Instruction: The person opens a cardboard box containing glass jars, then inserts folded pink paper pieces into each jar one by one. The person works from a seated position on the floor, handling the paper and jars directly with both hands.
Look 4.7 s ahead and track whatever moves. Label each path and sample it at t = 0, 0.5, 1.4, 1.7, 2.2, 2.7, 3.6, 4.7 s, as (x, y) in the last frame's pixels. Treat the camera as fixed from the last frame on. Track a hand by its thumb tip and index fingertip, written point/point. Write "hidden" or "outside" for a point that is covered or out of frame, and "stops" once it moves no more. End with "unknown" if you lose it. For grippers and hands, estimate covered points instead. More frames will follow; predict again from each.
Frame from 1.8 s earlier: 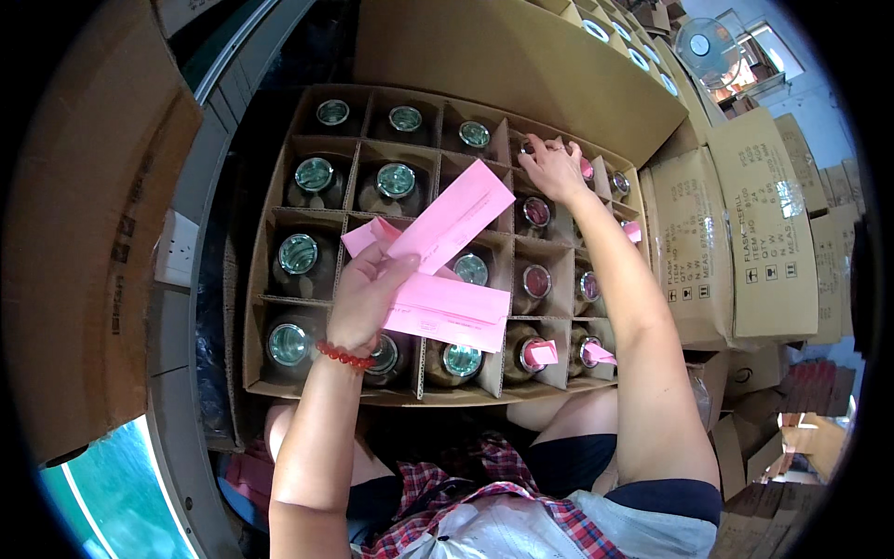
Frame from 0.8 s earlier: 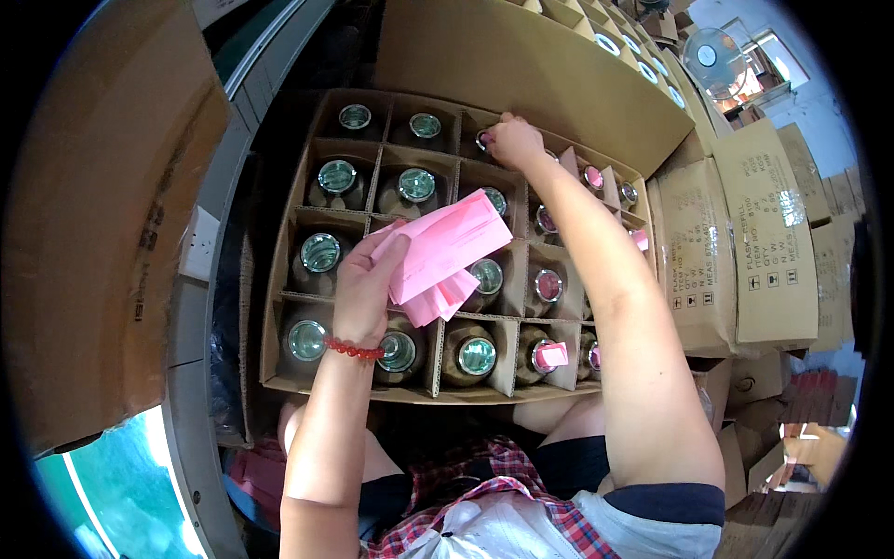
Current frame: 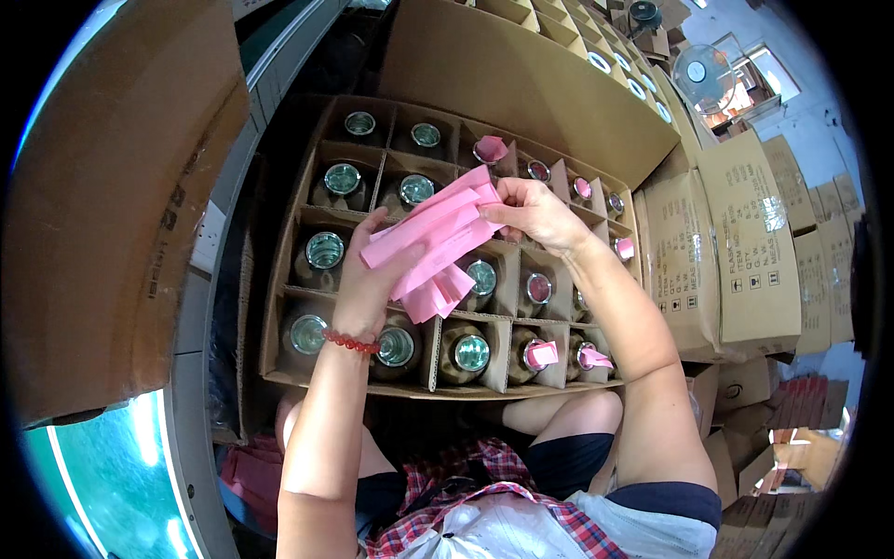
bunch of pink paper slips: (430, 232) (405, 211) (402, 234) (395, 223) (379, 214) (369, 232) (344, 220) (352, 229)
folded pink paper slip: hidden hidden hidden hidden (397, 163) (379, 118) hidden hidden
left hand: (413, 242)/(392, 214) (382, 240)/(372, 215) (385, 240)/(372, 225) (372, 237)/(369, 224) (354, 227)/(356, 217) (339, 240)/(339, 225) (320, 237)/(318, 224) (320, 238)/(313, 220)
right hand: (483, 208)/(484, 216) (465, 124)/(461, 130) (454, 107)/(444, 105) (426, 138)/(432, 135) (429, 171)/(422, 182) (415, 100)/(402, 96) (352, 129)/(343, 113) (390, 157)/(391, 155)

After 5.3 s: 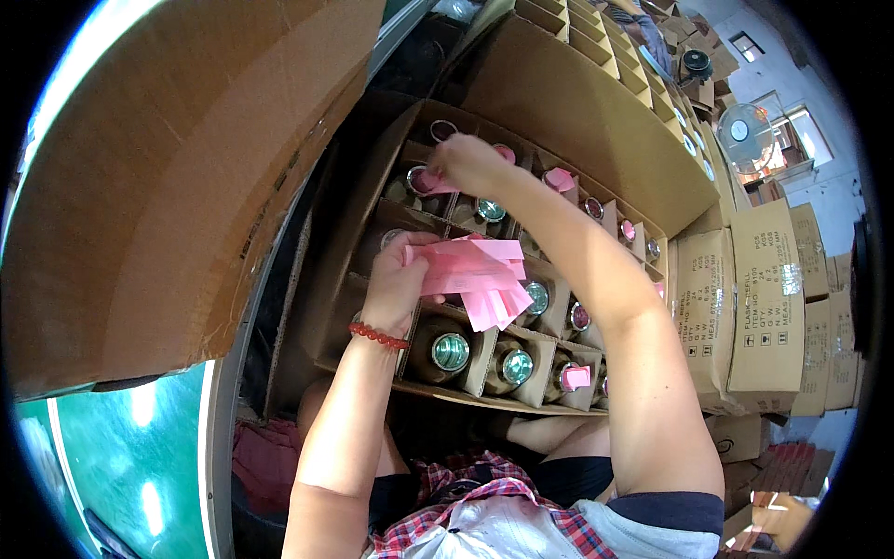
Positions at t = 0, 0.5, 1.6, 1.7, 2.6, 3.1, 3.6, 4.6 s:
bunch of pink paper slips: (465, 263) (445, 236) (419, 211) (420, 210) (479, 240) (508, 243) (514, 263) (516, 261)
left hand: (430, 261)/(435, 242) (411, 234)/(403, 213) (392, 221)/(376, 208) (395, 220)/(378, 207) (460, 237)/(453, 225) (487, 257)/(472, 218) (494, 260)/(487, 231) (479, 241)/(481, 246)
right hand: (442, 178)/(444, 175) (430, 167)/(435, 162) (491, 200)/(491, 194) (491, 206)/(492, 187) (526, 238)/(535, 246) (552, 247)/(542, 253) (554, 254)/(549, 246) (581, 257)/(572, 256)

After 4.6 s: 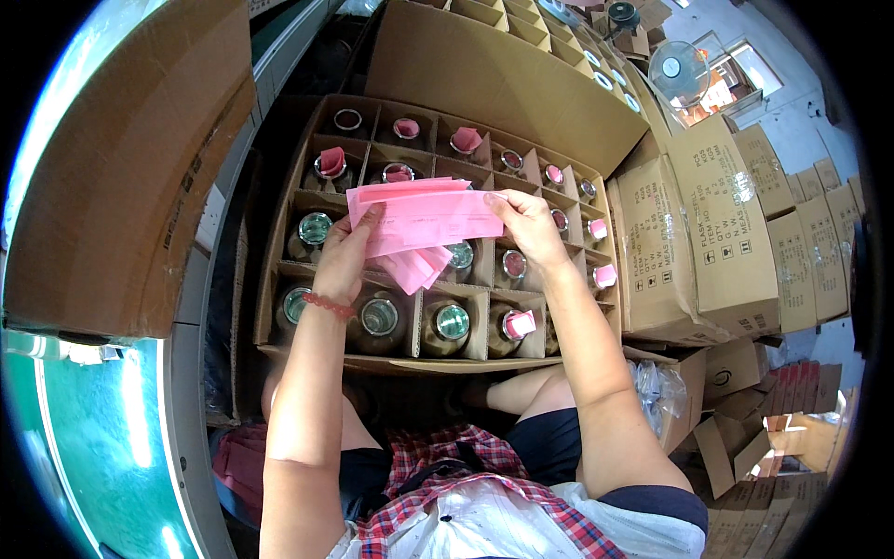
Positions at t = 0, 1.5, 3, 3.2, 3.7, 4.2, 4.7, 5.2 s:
bunch of pink paper slips: (422, 217) (425, 227) (436, 237) (440, 233) (420, 224) (353, 184) (345, 182) (355, 183)
folded pink paper slip: hidden hidden hidden hidden (437, 229) (481, 203) (477, 191) (458, 193)
left hand: (379, 205)/(386, 211) (401, 219)/(401, 226) (403, 220)/(404, 230) (403, 221)/(406, 226) (391, 229)/(395, 222) (338, 198)/(333, 199) (328, 197)/(325, 198) (337, 201)/(332, 194)
right hand: (488, 200)/(480, 202) (488, 203)/(496, 228) (500, 220)/(495, 224) (503, 209)/(490, 213) (475, 225)/(476, 223) (515, 210)/(508, 200) (501, 176)/(501, 177) (460, 195)/(462, 193)

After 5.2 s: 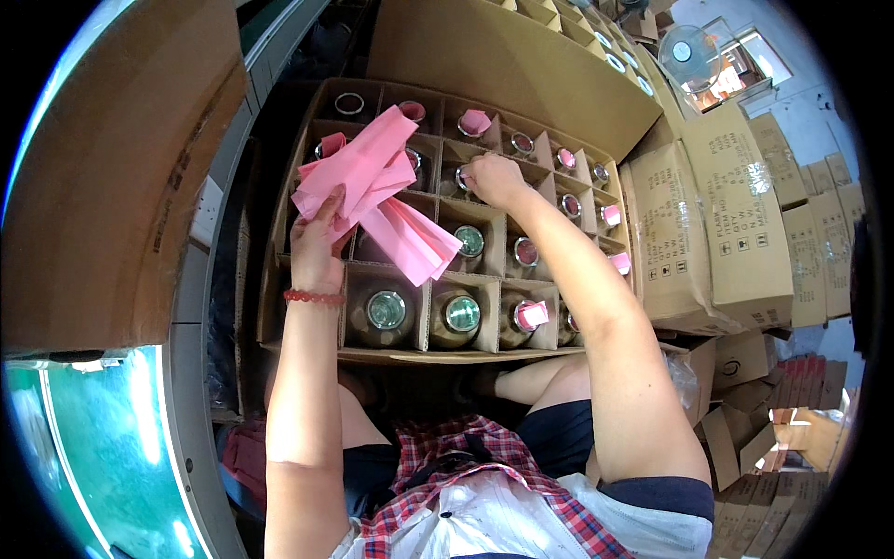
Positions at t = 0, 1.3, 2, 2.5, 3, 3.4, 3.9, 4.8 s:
bunch of pink paper slips: (358, 170) (363, 192) (327, 211) (394, 226) (406, 246) (371, 220) (329, 206) (331, 207)
stack of folded pink papers: (415, 240) (432, 295) (484, 261) (453, 285) hidden hidden hidden hidden
folded pink paper slip: hidden hidden hidden hidden (461, 307) (466, 270) (471, 241) (465, 240)
left hand: (339, 190)/(333, 182) (345, 220)/(354, 210) (316, 244)/(324, 228) (362, 249)/(375, 228) (379, 257)/(383, 247) (344, 237)/(349, 231) (303, 232)/(314, 219) (304, 236)/(314, 222)
right hand: (469, 180)/(471, 177) (437, 277)/(429, 273) (488, 256)/(484, 235) (440, 251)/(438, 232) (435, 257)/(427, 232) (476, 276)/(466, 268) (505, 241)/(503, 236) (454, 257)/(466, 249)

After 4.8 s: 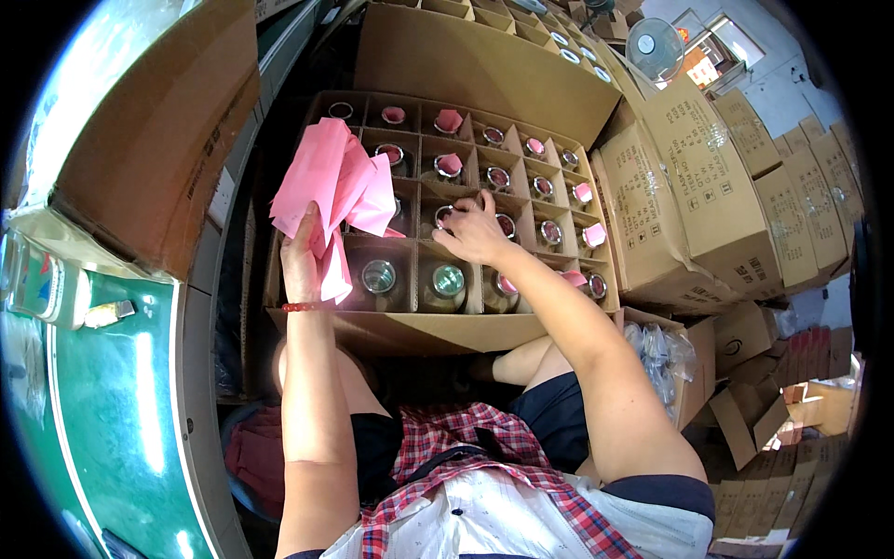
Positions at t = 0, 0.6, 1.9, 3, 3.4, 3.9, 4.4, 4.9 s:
bunch of pink paper slips: (331, 186) (365, 198) (332, 194) (323, 235) (275, 218) (290, 223) (338, 230) (342, 236)
folded pink paper slip: hidden hidden hidden (420, 225) (409, 196) hidden hidden hidden
left hand: (309, 208)/(317, 199) (347, 211)/(351, 205) (318, 211)/(318, 205) (321, 242)/(321, 234) (258, 235)/(262, 225) (280, 231)/(280, 221) (302, 230)/(313, 231) (312, 232)/(321, 233)
right hand: (439, 234)/(450, 229) (417, 241)/(409, 216) (453, 275)/(452, 266) (446, 217)/(444, 208) (418, 189)/(411, 188) (377, 194)/(377, 173) (365, 192)/(373, 206) (372, 203)/(367, 202)

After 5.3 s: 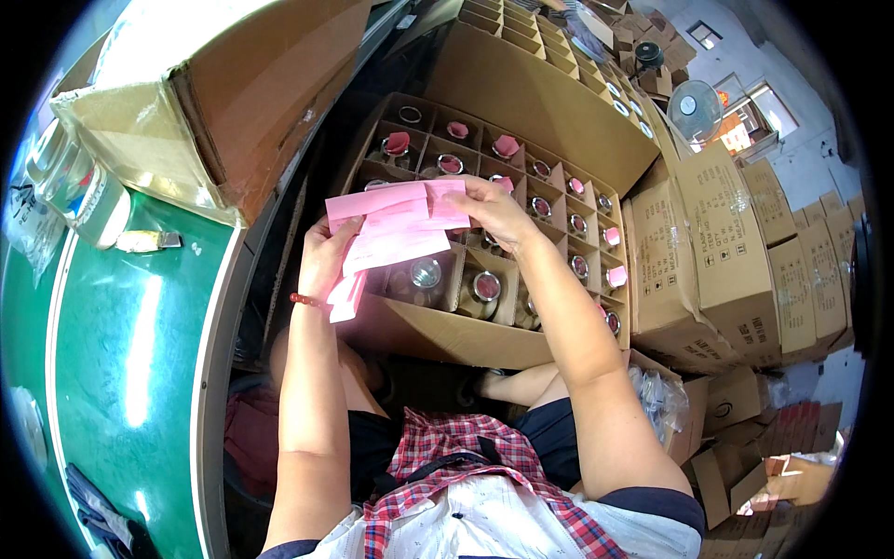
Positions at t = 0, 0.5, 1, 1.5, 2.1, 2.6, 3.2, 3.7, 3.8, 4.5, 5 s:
bunch of pink paper slips: (386, 228) (291, 208) (301, 207) (306, 205) (323, 197) (380, 252) (282, 347) (282, 360) (278, 363) (298, 408) (289, 462)
folded pink paper slip: (441, 204) (406, 186) (384, 193) (377, 191) (378, 196) hidden hidden hidden hidden hidden hidden
folded pink paper slip: hidden hidden hidden hidden hidden (369, 215) (356, 250) stops
left hand: (359, 217)/(363, 215) (268, 219)/(272, 214) (273, 219)/(279, 213) (280, 214)/(286, 211) (299, 203)/(303, 196) (364, 230)/(363, 221) (250, 349)/(242, 325) (249, 367)/(244, 348) (247, 371)/(241, 351) (272, 408)/(255, 387) (271, 420)/(260, 407)
right hand: (447, 193)/(436, 192) (435, 174)/(425, 170) (400, 181)/(400, 178) (381, 176)/(382, 162) (376, 213)/(378, 201) (397, 204)/(395, 199) (366, 238)/(366, 235) (362, 260)/(361, 254) (363, 257)/(363, 255) (339, 285)/(338, 249) (393, 370)/(375, 361)

